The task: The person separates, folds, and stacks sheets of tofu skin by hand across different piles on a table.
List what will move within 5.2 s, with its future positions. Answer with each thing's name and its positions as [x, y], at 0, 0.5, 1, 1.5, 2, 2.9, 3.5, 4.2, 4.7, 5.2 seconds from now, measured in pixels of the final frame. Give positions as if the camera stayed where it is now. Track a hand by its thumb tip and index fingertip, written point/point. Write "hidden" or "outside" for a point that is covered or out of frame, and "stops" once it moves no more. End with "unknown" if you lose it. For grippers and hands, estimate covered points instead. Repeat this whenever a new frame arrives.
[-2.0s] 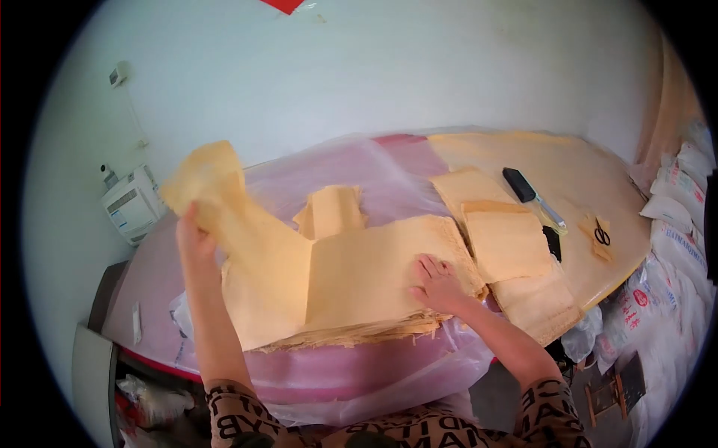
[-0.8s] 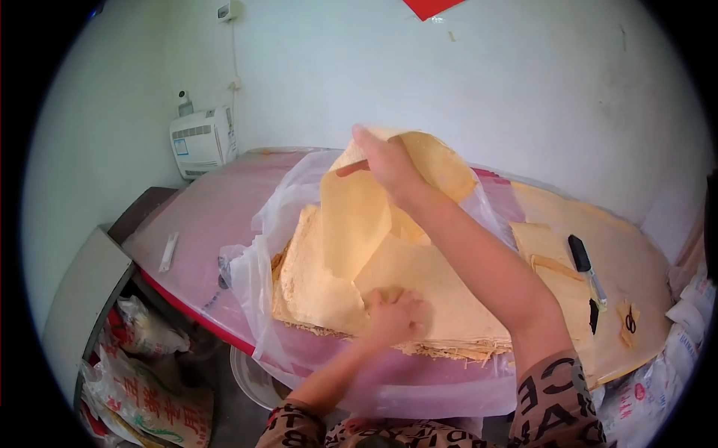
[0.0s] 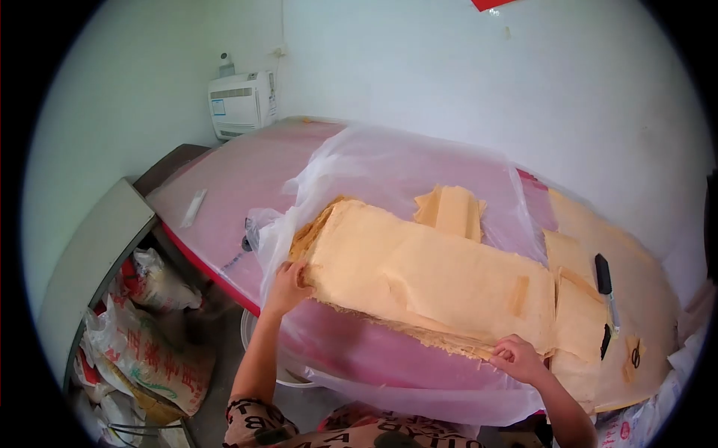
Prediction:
long tofu skin sheet with a small brown patch: [424, 277] [427, 274] [435, 276] [435, 280] [434, 281] [461, 272] [448, 278] [438, 287] [434, 288] [431, 288]
left hand: [312, 290]/[305, 263] [316, 262]/[304, 247] [337, 262]/[337, 244] [331, 274]/[333, 260] [341, 255]/[341, 240] [372, 267]/[376, 248] [386, 269]/[380, 249] [344, 259]/[352, 250] unknown
right hand: [494, 353]/[496, 348] [407, 307]/[411, 296] [343, 262]/[354, 258] [340, 261]/[345, 262] [330, 260]/[335, 259] [435, 227]/[432, 227] [405, 265]/[410, 240] [559, 350]/[570, 326] [571, 342]/[574, 331] [594, 317]/[595, 319]

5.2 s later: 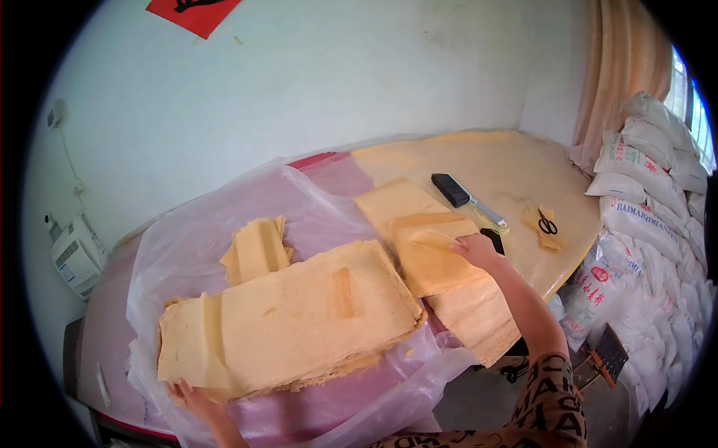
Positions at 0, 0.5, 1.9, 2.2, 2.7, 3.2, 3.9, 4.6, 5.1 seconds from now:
short tofu skin sheet with a brown stripe: [440, 251] [442, 249] [453, 266] [455, 265] [457, 266] [460, 264] [463, 259] [466, 216] [451, 143]
left hand: [182, 379]/[172, 373] [395, 283]/[402, 266] [404, 252]/[405, 249] [405, 250]/[404, 245] [409, 242]/[407, 243] [423, 237]/[421, 239] [454, 268]/[457, 273] [455, 295]/[457, 273] [448, 296]/[449, 274]
right hand: [453, 246]/[458, 244] [451, 264]/[455, 263] [472, 312]/[475, 293] [472, 312]/[475, 293] [472, 312]/[475, 294] [472, 311]/[475, 294] [475, 315]/[480, 292] [502, 212]/[507, 216] [510, 130]/[522, 140]

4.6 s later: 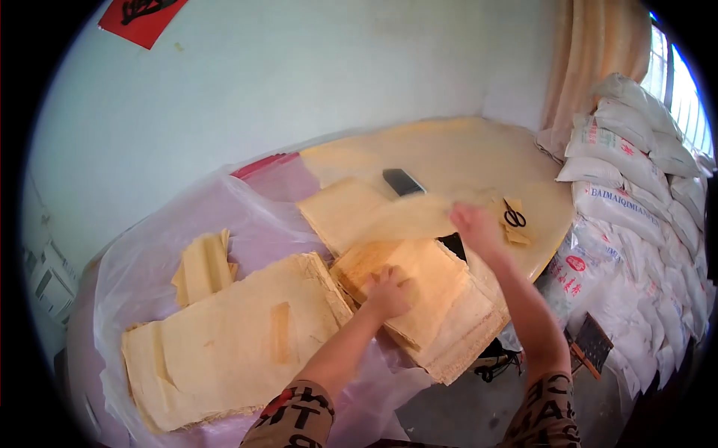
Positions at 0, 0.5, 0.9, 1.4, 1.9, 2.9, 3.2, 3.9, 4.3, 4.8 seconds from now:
long tofu skin sheet with a small brown patch: [236, 342] [236, 342] [223, 350] [172, 374] [162, 374] [157, 364] [224, 320] [281, 331] [273, 330] [262, 340]
short tofu skin sheet with a brown stripe: [409, 221] [366, 141] [236, 278] [233, 353] [237, 353] [221, 364] hidden hidden hidden hidden
left hand: [408, 306]/[409, 281] [397, 311]/[397, 286] [149, 378]/[137, 372] [144, 396]/[136, 390] [143, 396]/[126, 381] [102, 358]/[106, 359] [235, 341]/[234, 333] [219, 356]/[210, 337] [197, 347]/[196, 331] [242, 386]/[223, 362]
right hand: [453, 214]/[460, 218] [444, 115]/[463, 127] [278, 225]/[276, 230] [288, 306]/[292, 303] [297, 312]/[303, 292] [314, 393]/[294, 369] [287, 328]/[292, 313] [329, 322]/[331, 295] [341, 333]/[347, 316] [319, 377]/[319, 377]

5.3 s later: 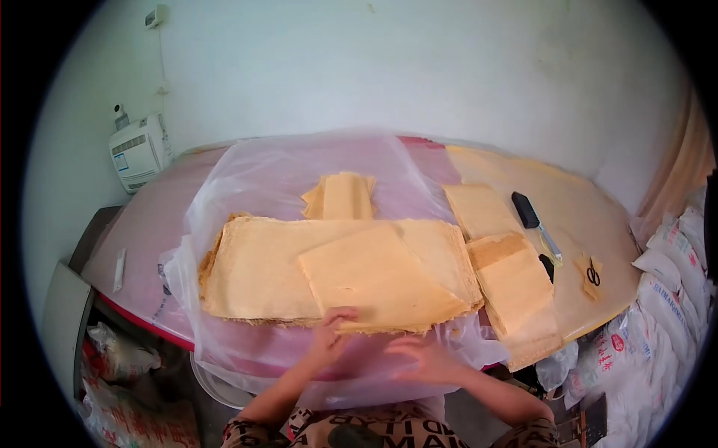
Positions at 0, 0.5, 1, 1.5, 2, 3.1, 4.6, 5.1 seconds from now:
long tofu skin sheet with a small brown patch: [376, 280] [358, 272] [359, 273] [361, 281] [365, 283] [381, 199] stops
left hand: [351, 339]/[359, 323] [324, 303]/[310, 284] [338, 318]/[350, 298] [323, 270]/[317, 268] [356, 286]/[365, 266] [392, 241]/[396, 229] [441, 302]/[442, 298] [441, 297]/[446, 293]
right hand: [399, 361]/[397, 341] [407, 270]/[416, 262] [401, 286]/[406, 259] [393, 264]/[398, 260] [379, 284]/[379, 258] [456, 282]/[458, 270] [466, 306]/[467, 297] [459, 311]/[460, 306]

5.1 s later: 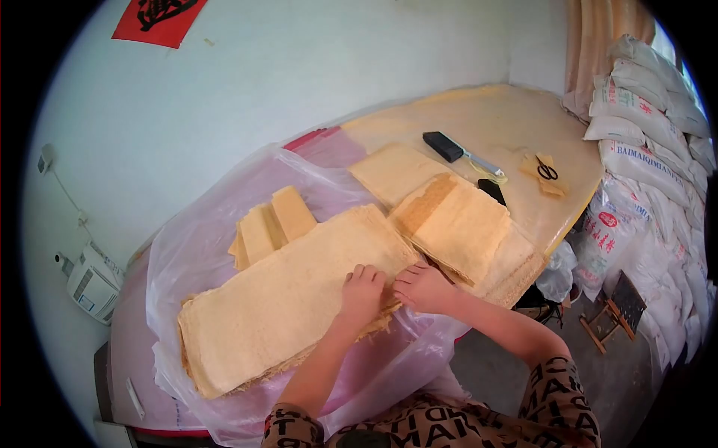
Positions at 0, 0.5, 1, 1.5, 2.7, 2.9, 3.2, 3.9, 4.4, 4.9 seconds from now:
long plain tofu skin sheet: [301, 298] [301, 298] [301, 298] [276, 317] [268, 256] [294, 252] [306, 192] [350, 156] [325, 155] [352, 168]
left hand: [378, 287]/[381, 281] [379, 286]/[378, 283] [306, 353]/[300, 339] [216, 400]/[215, 394] [244, 347]/[233, 331] [263, 334]/[256, 316] [296, 327]/[291, 305] [335, 311]/[332, 288] [320, 258]/[315, 250] [326, 241]/[322, 237]
right hand: [405, 291]/[404, 286] [399, 306]/[404, 281] [406, 297]/[408, 278] [310, 338]/[304, 315] [233, 253]/[231, 252] [255, 219]/[250, 217] [258, 115]/[254, 115] [324, 15]/[321, 20] [211, 73]/[218, 76] [296, 37]/[290, 47]

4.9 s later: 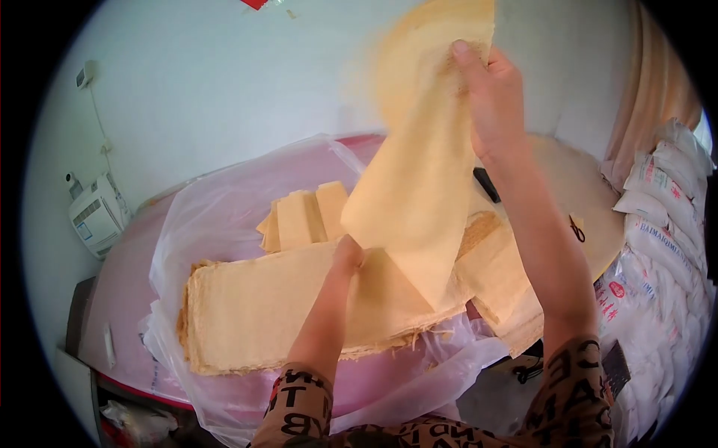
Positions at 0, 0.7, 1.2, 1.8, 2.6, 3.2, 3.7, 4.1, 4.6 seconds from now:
long plain tofu skin sheet: [417, 179] [432, 185] [480, 164] [384, 175] [336, 290] stops
short tofu skin sheet with a brown edge: [496, 269] [496, 269] [496, 269] [496, 269] [496, 269] [508, 264] [511, 255] [513, 248] [437, 164]
left hand: [369, 242]/[364, 237] [376, 245]/[378, 251] [405, 272]/[406, 255] [349, 258]/[347, 243] [201, 326]/[205, 319] [462, 299]/[472, 281] [474, 307]/[487, 273] [475, 269]/[479, 262] [393, 195]/[391, 194]
right hand: [460, 45]/[446, 50] [493, 60]/[481, 65] [555, 22]/[548, 25] [280, 147]/[279, 145] [484, 305]/[494, 285] [512, 295]/[508, 295] [509, 292]/[503, 292] [498, 278]/[498, 270] [478, 281]/[487, 263]

